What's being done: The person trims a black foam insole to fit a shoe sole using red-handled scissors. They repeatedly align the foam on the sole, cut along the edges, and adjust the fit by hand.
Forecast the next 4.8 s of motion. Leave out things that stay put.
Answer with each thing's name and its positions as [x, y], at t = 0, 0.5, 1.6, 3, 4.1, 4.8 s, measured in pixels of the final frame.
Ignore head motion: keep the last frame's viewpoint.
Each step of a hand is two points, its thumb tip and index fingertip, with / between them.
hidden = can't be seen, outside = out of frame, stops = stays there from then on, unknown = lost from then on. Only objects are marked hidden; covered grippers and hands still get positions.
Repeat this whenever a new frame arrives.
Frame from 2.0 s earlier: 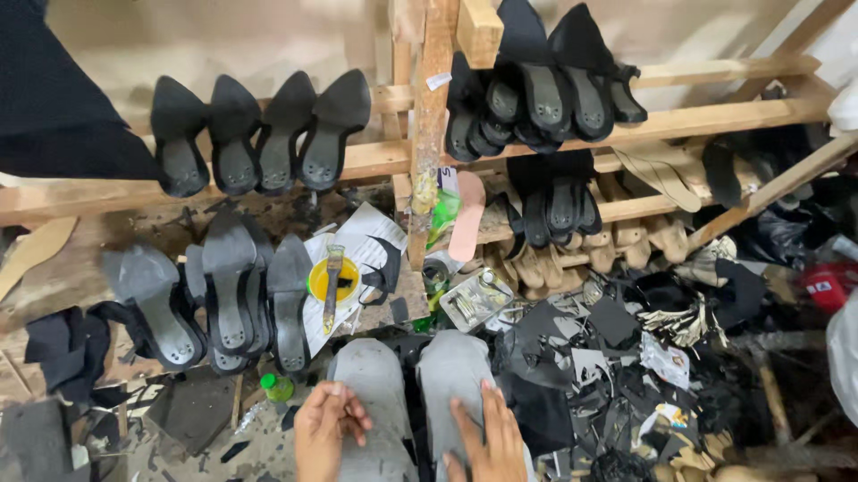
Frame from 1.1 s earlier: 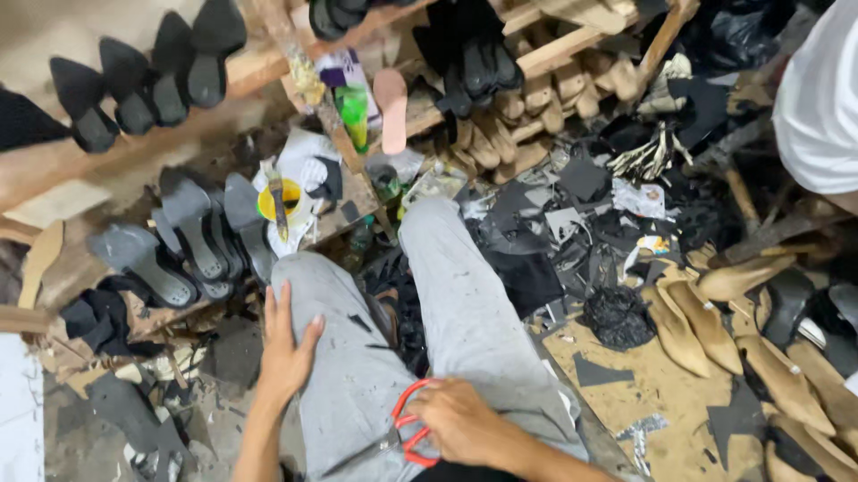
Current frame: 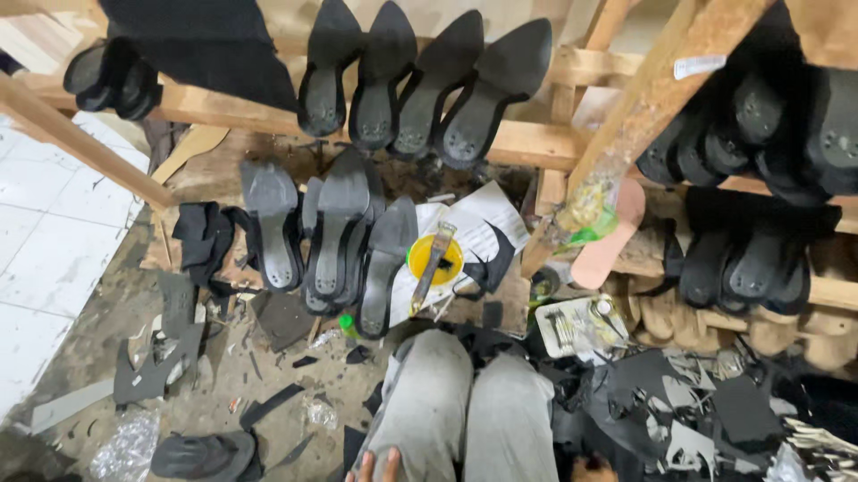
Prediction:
black foam sheet: outside outside [620, 462] [535, 413] [534, 398] [550, 442]
black pointed shoe sole: [327, 67] [327, 67] [327, 67] [327, 67] [333, 26] [541, 411]
right hand: [561, 433]/[612, 434] [659, 453]/[697, 455] outside/[690, 473] [543, 384]/[582, 337] [530, 396]/[551, 354] [562, 434]/[573, 399]

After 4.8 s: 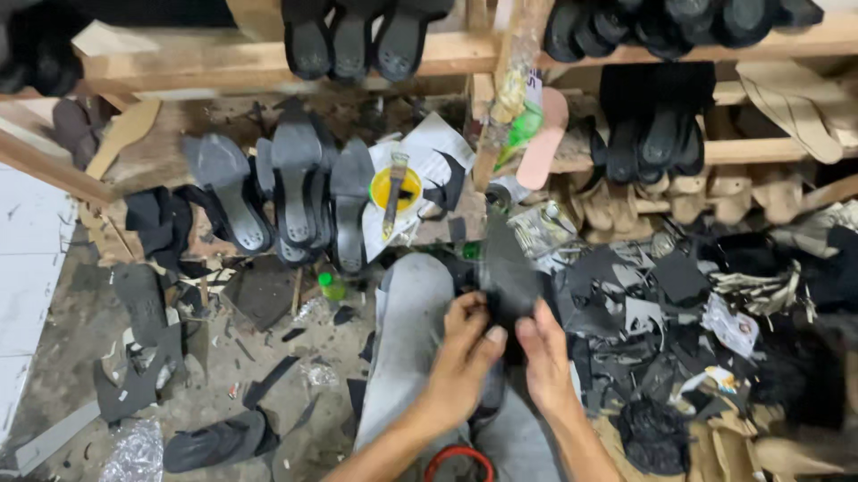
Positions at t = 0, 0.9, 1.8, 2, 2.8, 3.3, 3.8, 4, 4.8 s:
black foam sheet: [516, 328] [500, 322] [616, 314] [743, 308] outside outside outside outside outside
black pointed shoe sole: [503, 301] [550, 317] [511, 334] [534, 341] [546, 368] stops
left hand: [485, 323]/[476, 296] [493, 308]/[491, 303] [512, 340]/[502, 300] [543, 358]/[510, 299] [631, 260]/[665, 263] outside outside [827, 351]/[845, 334] [775, 341]/[783, 311]
right hand: [524, 318]/[528, 291] [572, 317]/[556, 302] [659, 317]/[656, 336] outside/[851, 294] outside outside outside outside outside

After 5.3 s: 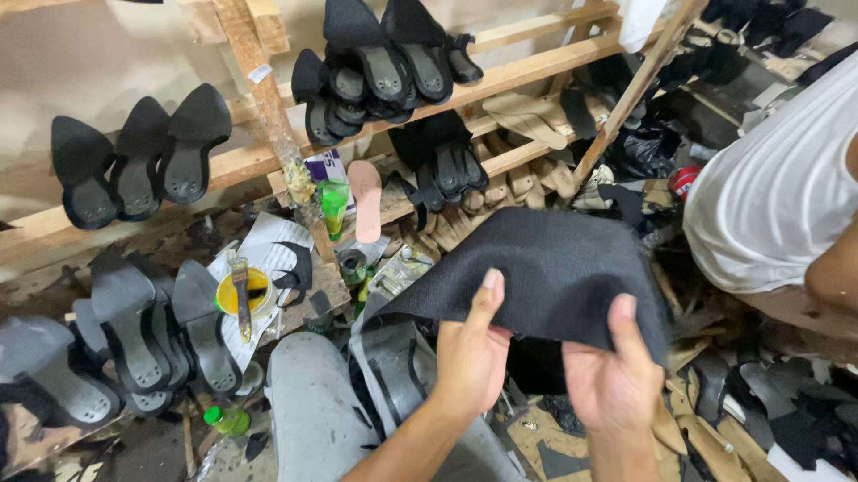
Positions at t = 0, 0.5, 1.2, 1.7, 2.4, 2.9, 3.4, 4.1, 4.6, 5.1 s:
black foam sheet: [536, 274] [451, 270] [401, 318] [409, 315] [408, 307] [411, 313] [411, 314] stops
left hand: [482, 272]/[484, 246] [422, 293]/[429, 284] [361, 347]/[364, 326] [371, 350]/[364, 319] [370, 354]/[359, 313] [372, 359]/[360, 318] [372, 360]/[358, 319] [375, 363]/[361, 322] [382, 365]/[362, 321] [397, 361]/[364, 321]
right hand: [658, 300]/[617, 261] [573, 289]/[547, 263] [443, 312]/[435, 290] [431, 322]/[435, 296] [426, 315]/[434, 287] [430, 321]/[440, 292] [430, 323]/[440, 296] [432, 323]/[442, 297] [429, 335]/[437, 304] [424, 347]/[432, 313]

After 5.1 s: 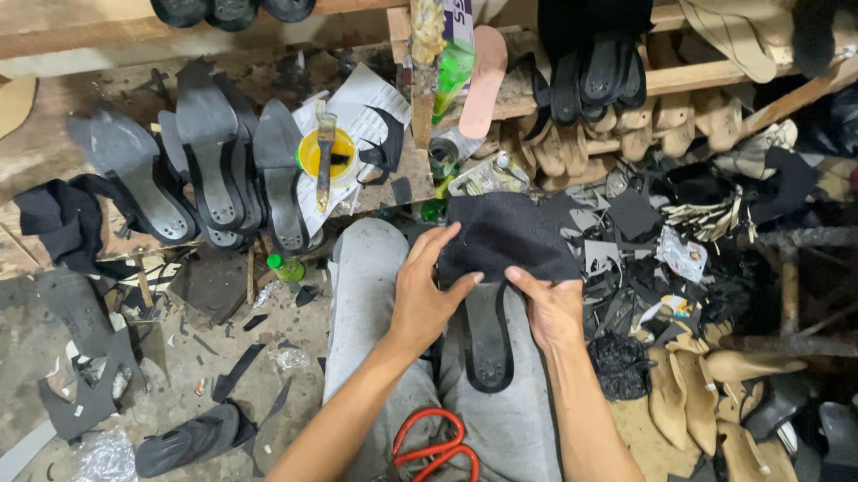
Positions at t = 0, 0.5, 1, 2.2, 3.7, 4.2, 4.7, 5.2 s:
black foam sheet: [507, 240] [508, 240] [498, 236] [466, 221] [500, 256] [517, 242] [495, 260] [504, 266]
black pointed shoe sole: [487, 321] [490, 326] [478, 310] [468, 322] [483, 350] [493, 344] [472, 368] [476, 374]
left hand: [479, 281]/[456, 225] [488, 309]/[462, 283] [479, 293]/[465, 277] [469, 280]/[455, 275] [475, 311]/[470, 297] [455, 280]/[466, 293] [452, 270]/[460, 286] [438, 277]/[440, 304]
right hand: [508, 273]/[528, 238] [509, 277]/[520, 267] [556, 200]/[648, 139] [444, 208]/[465, 153] [500, 302]/[509, 263] [537, 282]/[536, 250] [534, 278]/[520, 251] [518, 280]/[528, 244]

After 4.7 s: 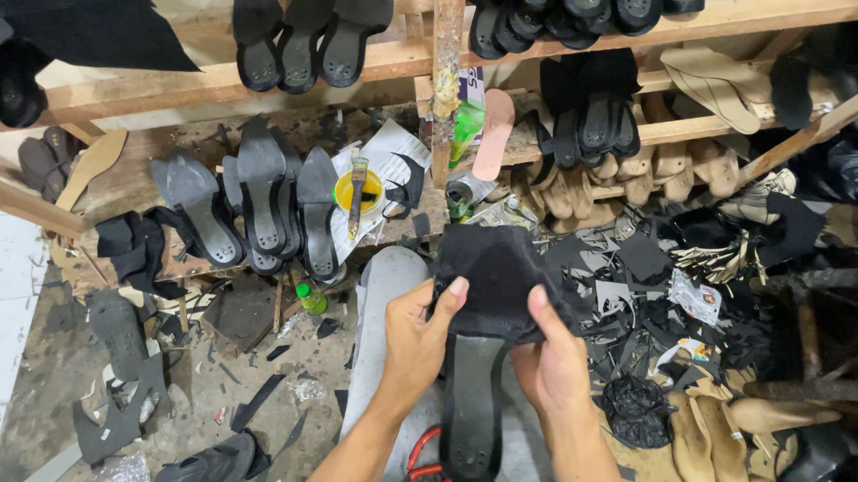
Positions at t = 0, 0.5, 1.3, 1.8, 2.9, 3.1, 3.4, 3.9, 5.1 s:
red-handled scissors: [426, 459] [426, 459] [426, 459] [479, 446] [417, 355] [416, 352] [399, 318] [389, 302] [460, 266]
black foam sheet: [499, 281] [504, 285] [416, 247] [395, 253] [409, 270] [410, 271] [409, 274] [402, 270] [440, 255]
black pointed shoe sole: [477, 368] [481, 374] [400, 326] [364, 326] [360, 358] [354, 363] [354, 368] [346, 372] [409, 358]
left hand: [462, 286]/[469, 301] [450, 293]/[452, 318] [392, 275]/[392, 262] [364, 268]/[374, 264] [348, 304]/[367, 301] [348, 305]/[368, 314] [352, 308]/[373, 319] [342, 311]/[362, 318] [382, 309]/[388, 314]
right hand: [534, 298]/[522, 276] [519, 298]/[529, 269] [479, 386]/[476, 387] [507, 454]/[507, 452] [453, 366]/[422, 399] [446, 359]/[424, 396] [432, 319]/[403, 358] [428, 311]/[413, 346] [433, 313]/[460, 286]

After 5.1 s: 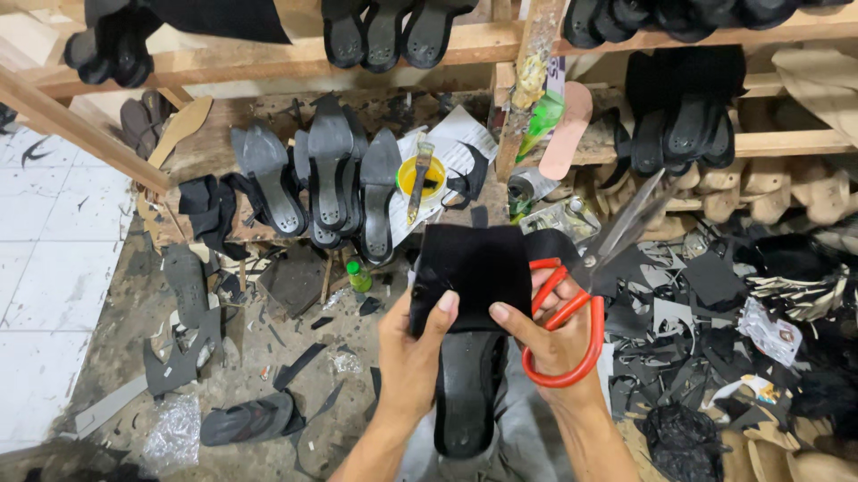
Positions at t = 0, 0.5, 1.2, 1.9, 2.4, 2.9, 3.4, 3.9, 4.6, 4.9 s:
red-handled scissors: [579, 274] [592, 280] [616, 272] [568, 317] [524, 342] [522, 350] [526, 343] [533, 339] [554, 349] [553, 363]
black pointed shoe sole: [469, 355] [484, 362] [480, 299] [460, 276] [458, 280] [445, 276] [447, 292] [462, 310] [466, 304] [461, 295]
left hand: [447, 300]/[452, 307] [435, 299]/[455, 299] [481, 327]/[465, 294] [446, 256]/[444, 229] [451, 263]/[449, 233] [442, 265]/[444, 230] [457, 284]/[461, 242] [476, 310]/[485, 263] [464, 314]/[483, 256] [461, 289]/[451, 247]
right hand: [499, 312]/[530, 288] [515, 309]/[534, 293] [554, 295]/[560, 273] [552, 342]/[528, 334] [540, 373]/[494, 350] [526, 379]/[508, 384] [531, 371]/[520, 383] [545, 367]/[516, 365] [568, 375]/[543, 384] [556, 381]/[549, 402]

